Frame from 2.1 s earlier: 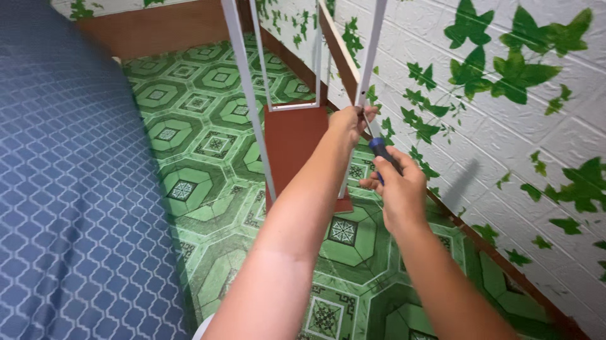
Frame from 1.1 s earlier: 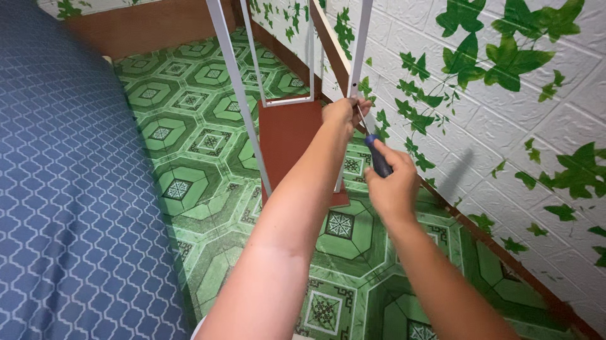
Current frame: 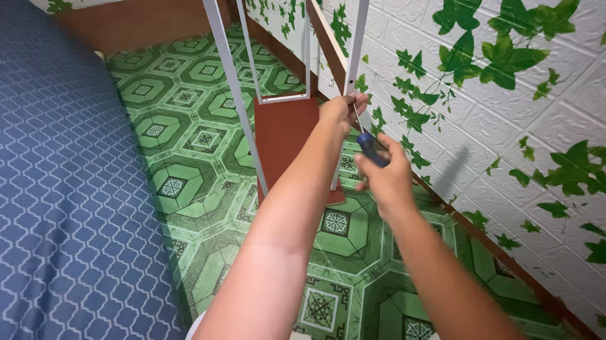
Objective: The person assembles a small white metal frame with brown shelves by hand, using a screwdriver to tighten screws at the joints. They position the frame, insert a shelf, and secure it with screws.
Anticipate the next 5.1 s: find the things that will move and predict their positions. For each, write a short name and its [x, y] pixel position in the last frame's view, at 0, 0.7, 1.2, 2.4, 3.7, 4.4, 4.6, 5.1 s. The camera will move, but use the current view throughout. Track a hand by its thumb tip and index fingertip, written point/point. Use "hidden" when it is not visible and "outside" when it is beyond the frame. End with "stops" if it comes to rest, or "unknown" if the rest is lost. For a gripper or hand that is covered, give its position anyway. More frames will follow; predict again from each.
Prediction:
screwdriver with blue and black handle: [365, 141] [366, 151] [388, 159] [433, 154] [398, 200] [384, 130] [391, 113] [399, 72]
small metal screw: [352, 100] [356, 105] [375, 103] [408, 159] hidden hidden hidden hidden
left hand: [351, 95]/[357, 95] [352, 100]/[363, 98] [374, 107]/[374, 97] [408, 161]/[410, 154] [376, 194]/[372, 185] [378, 128]/[360, 104] [376, 123]/[354, 95] [344, 93]/[318, 57]
right hand: [360, 161]/[378, 142] [353, 174]/[372, 140] [377, 188]/[393, 171] [408, 168]/[427, 164] [390, 210]/[399, 206] [378, 148]/[401, 123] [379, 121]/[380, 101] [353, 93]/[385, 75]

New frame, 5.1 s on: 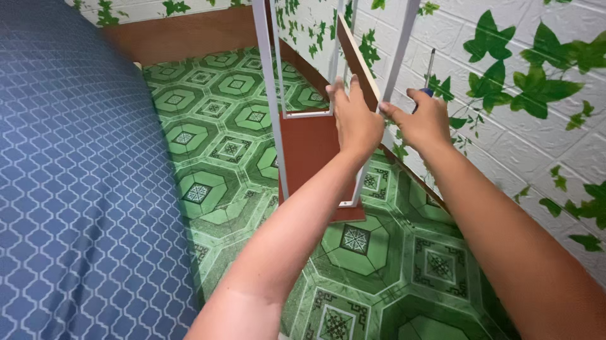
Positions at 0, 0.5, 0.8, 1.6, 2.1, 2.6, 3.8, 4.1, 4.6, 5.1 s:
screwdriver with blue and black handle: [426, 91] [402, 93] [397, 99] [377, 137] [367, 163] [360, 171] [351, 181] [376, 201] [377, 206] [364, 203]
white metal frame with brown shelves: [314, 138] [316, 139] [318, 141] [314, 143] [314, 142] [311, 140] [296, 130] [297, 135] [300, 134] [298, 140]
left hand: [374, 107]/[352, 74] [315, 113]/[275, 63] [296, 114]/[256, 76] [290, 159]/[262, 130] [284, 175]/[277, 163] [282, 183]/[274, 173] [311, 143]/[281, 136] [332, 151]/[325, 136] [326, 172]/[323, 161] [328, 180]/[325, 177]
right hand: [382, 107]/[412, 93] [368, 101]/[391, 100] [371, 110]/[385, 111] [359, 159]/[374, 152] [355, 178]/[365, 176] [350, 188]/[359, 188] [348, 193]/[354, 197] [374, 205]/[378, 207] [369, 231]/[376, 211] [322, 212]/[324, 203]

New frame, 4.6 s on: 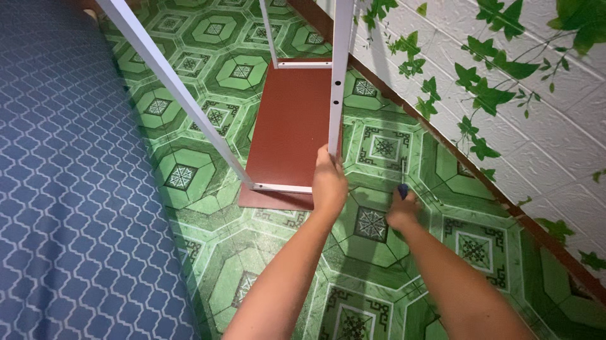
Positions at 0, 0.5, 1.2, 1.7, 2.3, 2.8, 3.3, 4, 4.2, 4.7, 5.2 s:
screwdriver with blue and black handle: [402, 190] [390, 198] stops
white metal frame with brown shelves: [295, 111] [295, 113] [289, 114] [269, 124] [243, 131] [228, 134] [228, 141] [240, 150] [250, 152] [259, 152] [268, 138]
left hand: [336, 159]/[331, 144] [339, 165]/[334, 162] [340, 183]/[325, 163] [286, 182]/[271, 169] [270, 149]/[219, 135] [244, 88]/[230, 90] [249, 102]/[229, 100] [219, 119]/[205, 110] [207, 118]/[197, 109] [222, 96]/[98, 85] [175, 85]/[35, 106]
right hand: [390, 210]/[397, 186] [333, 194]/[334, 183] [328, 201]/[327, 192] [285, 209]/[282, 200] [277, 150]/[285, 144] [258, 30]/[276, 39] [260, 44]/[290, 43] [259, 59]/[288, 65] [252, 64]/[283, 76] [262, 66]/[294, 76] [364, 31]/outside

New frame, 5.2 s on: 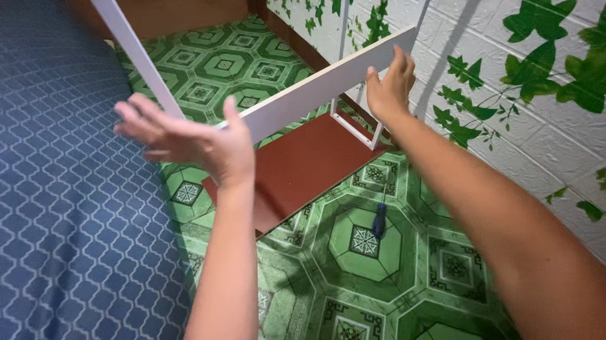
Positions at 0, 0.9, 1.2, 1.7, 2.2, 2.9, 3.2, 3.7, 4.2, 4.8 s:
white metal frame with brown shelves: [296, 146] [301, 143] [293, 144] [294, 152] [319, 150] [318, 143] [324, 145] [332, 148] [313, 162] [311, 155]
left hand: [226, 100]/[137, 104] [253, 122]/[223, 118] [239, 111]/[206, 103] [213, 107]/[190, 91] [296, 106]/[256, 65] [336, 111]/[352, 74] [344, 101]/[369, 67] [351, 106]/[379, 72] [277, 115]/[244, 80] [235, 122]/[196, 99]
right hand: [372, 73]/[398, 49] [362, 70]/[368, 59] [357, 76]/[365, 67] [348, 91]/[356, 80] [431, 80]/[459, 35] [416, 74]/[428, 70] [432, 77]/[446, 78] [449, 89]/[463, 91] [431, 99]/[451, 88] [431, 100]/[455, 86]

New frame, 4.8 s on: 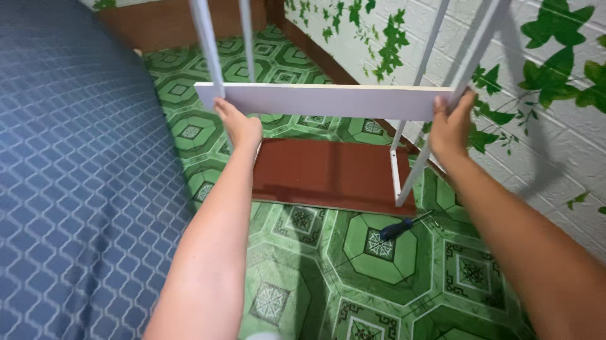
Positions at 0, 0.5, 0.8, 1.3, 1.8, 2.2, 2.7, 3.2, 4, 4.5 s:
white metal frame with brown shelves: [322, 149] [328, 141] [325, 143] [315, 148] [306, 154] [311, 153] [304, 156] [310, 161] [352, 156] [367, 166]
left hand: [249, 119]/[213, 97] [241, 100]/[215, 75] [255, 101]/[236, 70] [365, 131]/[337, 106] [380, 163]/[371, 168] [381, 173]/[381, 162] [397, 155]/[334, 123] [392, 164]/[354, 113] [368, 146]/[344, 93] [391, 111]/[373, 70]
right hand: [439, 97]/[461, 85] [424, 100]/[441, 96] [408, 101]/[431, 92] [392, 108]/[416, 103] [361, 122]/[387, 105] [429, 80]/[440, 77] [403, 60]/[443, 36] [441, 69]/[450, 65] [477, 96]/[488, 85] [411, 104]/[428, 75]

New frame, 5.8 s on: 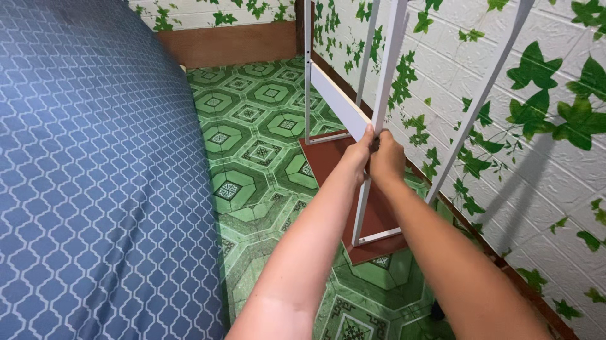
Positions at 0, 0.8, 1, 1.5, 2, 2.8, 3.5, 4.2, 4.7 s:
screwdriver with blue and black handle: [437, 309] [437, 309] [437, 309] [437, 309] [437, 309] [429, 303] [466, 220] [434, 194] [416, 186]
left hand: [370, 125]/[382, 140] [377, 131]/[380, 139] [375, 134]/[380, 140] [393, 166]/[389, 159] [420, 202]/[406, 179] [430, 247]/[425, 217] [434, 186]/[438, 148] [400, 139]/[386, 103] [376, 137]/[370, 112]
right hand: [376, 144]/[377, 139] [378, 132]/[376, 139] [376, 133]/[376, 139] [394, 161]/[403, 146] [435, 226]/[451, 216] [429, 287]/[450, 281] [445, 223]/[477, 208] [420, 198]/[456, 151] [407, 193]/[419, 162]

